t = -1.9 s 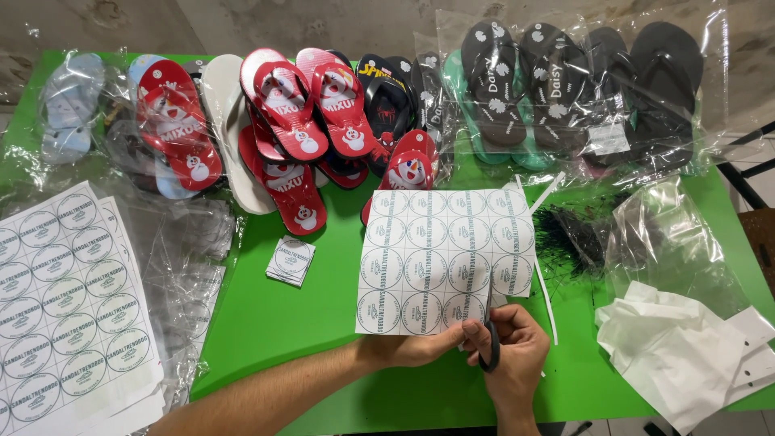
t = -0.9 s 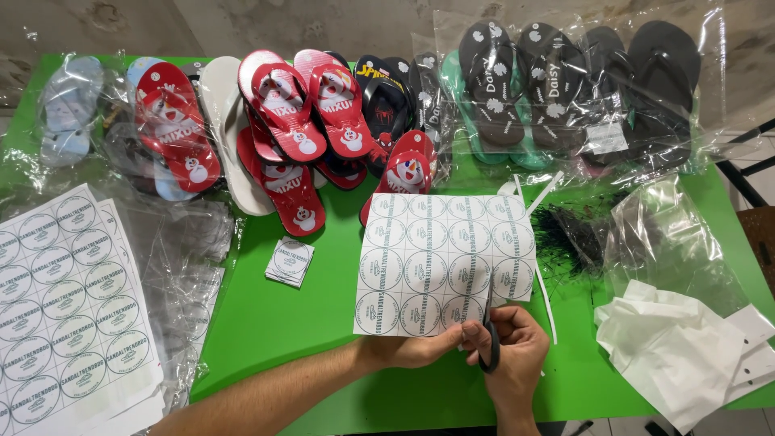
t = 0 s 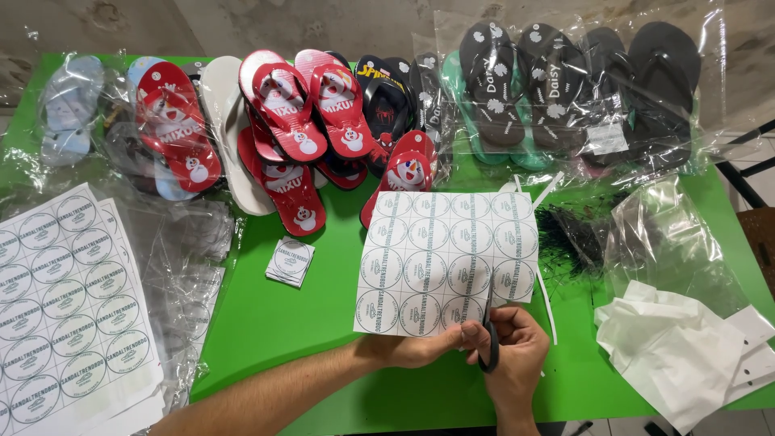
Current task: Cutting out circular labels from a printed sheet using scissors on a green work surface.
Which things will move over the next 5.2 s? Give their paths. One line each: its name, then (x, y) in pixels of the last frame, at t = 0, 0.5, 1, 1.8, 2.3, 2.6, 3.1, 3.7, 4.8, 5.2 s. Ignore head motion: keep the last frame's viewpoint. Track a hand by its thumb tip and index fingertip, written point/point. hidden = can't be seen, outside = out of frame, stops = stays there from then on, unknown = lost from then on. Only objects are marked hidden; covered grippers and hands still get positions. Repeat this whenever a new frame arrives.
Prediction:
left hand: (471, 327)/(477, 359) (470, 327)/(479, 349) (473, 333)/(475, 353) (471, 331)/(482, 350) (472, 334)/(474, 353) (474, 335)/(479, 350) (471, 339)/(483, 352) (471, 341)/(480, 352) (472, 341)/(478, 348) (471, 338)/(483, 341)

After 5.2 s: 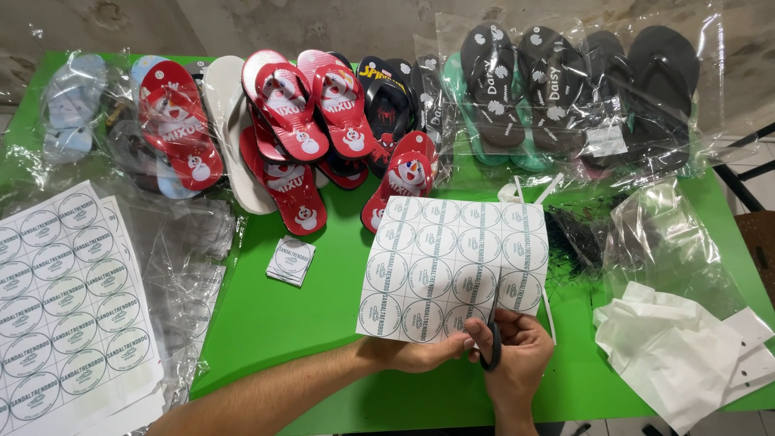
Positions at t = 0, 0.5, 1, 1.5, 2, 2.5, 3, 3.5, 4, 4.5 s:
black-handled scissors: (493, 328) (487, 323) (492, 387) (552, 336) (573, 335) (517, 329) (504, 400) (506, 405) (498, 396) (495, 385)
printed sheet of circular labels: (453, 265) (443, 262) (406, 251) (429, 266) (463, 256) (455, 253) (447, 269) (455, 276) (450, 271) (448, 271)
left hand: (470, 338)/(483, 342) (470, 322)/(484, 356) (420, 301)/(413, 320) (418, 331)/(404, 340) (425, 318)/(440, 331) (464, 308)/(458, 308) (475, 321)/(484, 333) (475, 343)/(474, 351) stops
right hand: (469, 321)/(488, 318) (463, 325)/(478, 319) (465, 399)/(480, 382) (526, 331)/(546, 325) (536, 322)/(565, 319) (486, 324)/(510, 314) (478, 422)/(490, 399) (483, 416)/(483, 403) (477, 408)/(479, 399) (476, 394)/(475, 388)

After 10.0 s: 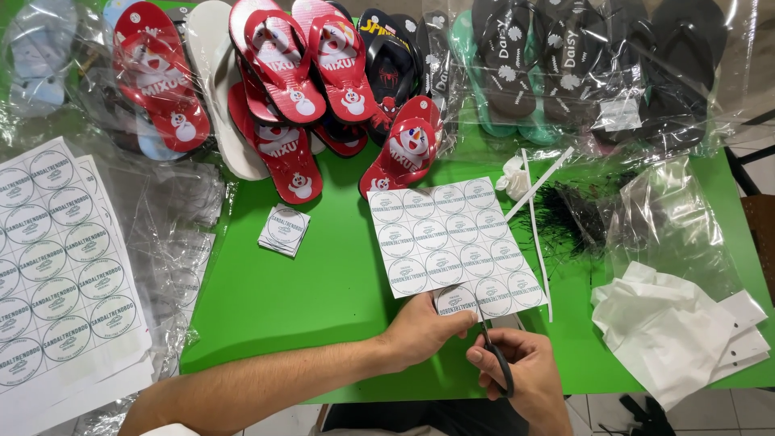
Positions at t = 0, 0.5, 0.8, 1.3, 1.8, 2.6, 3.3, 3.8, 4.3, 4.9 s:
black-handled scissors: (490, 346) (488, 343) (488, 342) (487, 339) (488, 337) (488, 337) (523, 341) (527, 325) (549, 346) (529, 329)
single square label with round logo: hidden hidden hidden hidden hidden hidden (467, 307) (469, 310) (493, 342) (493, 342)
left hand: (473, 316)/(462, 327) (471, 317)/(468, 321) (473, 317)/(468, 323) (472, 319)/(474, 319) (474, 321)/(479, 316) (472, 321)/(480, 318) (477, 329)/(474, 298) (476, 324)/(479, 297) (469, 323)/(463, 308) (467, 337)/(484, 280)
right hand: (468, 350)/(471, 351) (466, 347)/(471, 350) (466, 347)/(469, 349) (465, 346)/(469, 345) (467, 344)/(467, 342) (465, 343)/(466, 340) (494, 343)/(500, 333) (492, 317)/(510, 305) (512, 346)/(530, 331) (498, 326)/(514, 310)

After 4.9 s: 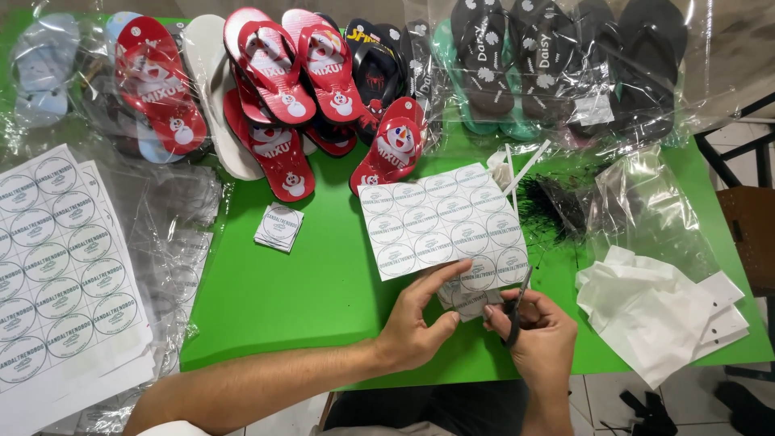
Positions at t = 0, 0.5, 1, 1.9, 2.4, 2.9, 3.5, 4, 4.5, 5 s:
black-handled scissors: (515, 311) (570, 299) (534, 288) (486, 350) (476, 338) (473, 332) (475, 331) (476, 330) (474, 328) (473, 324)
printed sheet of circular labels: (444, 225) (451, 221) (422, 217) (408, 214) (404, 215) stops
left hand: (453, 316)/(467, 262) (447, 305)/(459, 263) (448, 309)/(440, 295) (454, 279)/(457, 288) (453, 275)/(454, 288) (452, 275)/(453, 289) (452, 274)/(451, 291) (453, 276)/(450, 293) stops
right hand: (486, 311)/(500, 295) (544, 291)/(554, 284) (500, 281)/(521, 271) (458, 359)/(467, 346) (448, 344)/(454, 334) (449, 339)/(453, 330) (451, 337)/(456, 330) (452, 336)/(455, 330) (451, 337)/(467, 326) (451, 334)/(466, 325)

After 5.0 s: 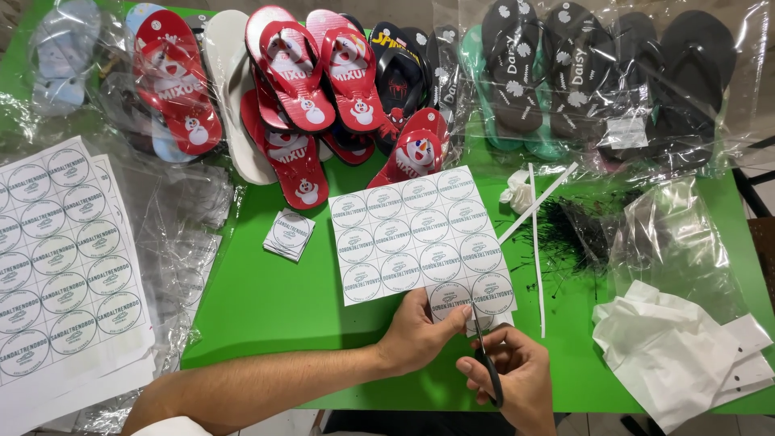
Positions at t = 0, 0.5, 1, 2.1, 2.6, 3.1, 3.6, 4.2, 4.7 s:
left hand: (471, 308)/(467, 320) (472, 313)/(469, 324) (473, 313)/(471, 324) (462, 295)/(462, 314) (466, 298)/(475, 301) (467, 303)/(477, 306) (465, 301)/(477, 299) (466, 301)/(475, 311) (467, 304)/(476, 310)

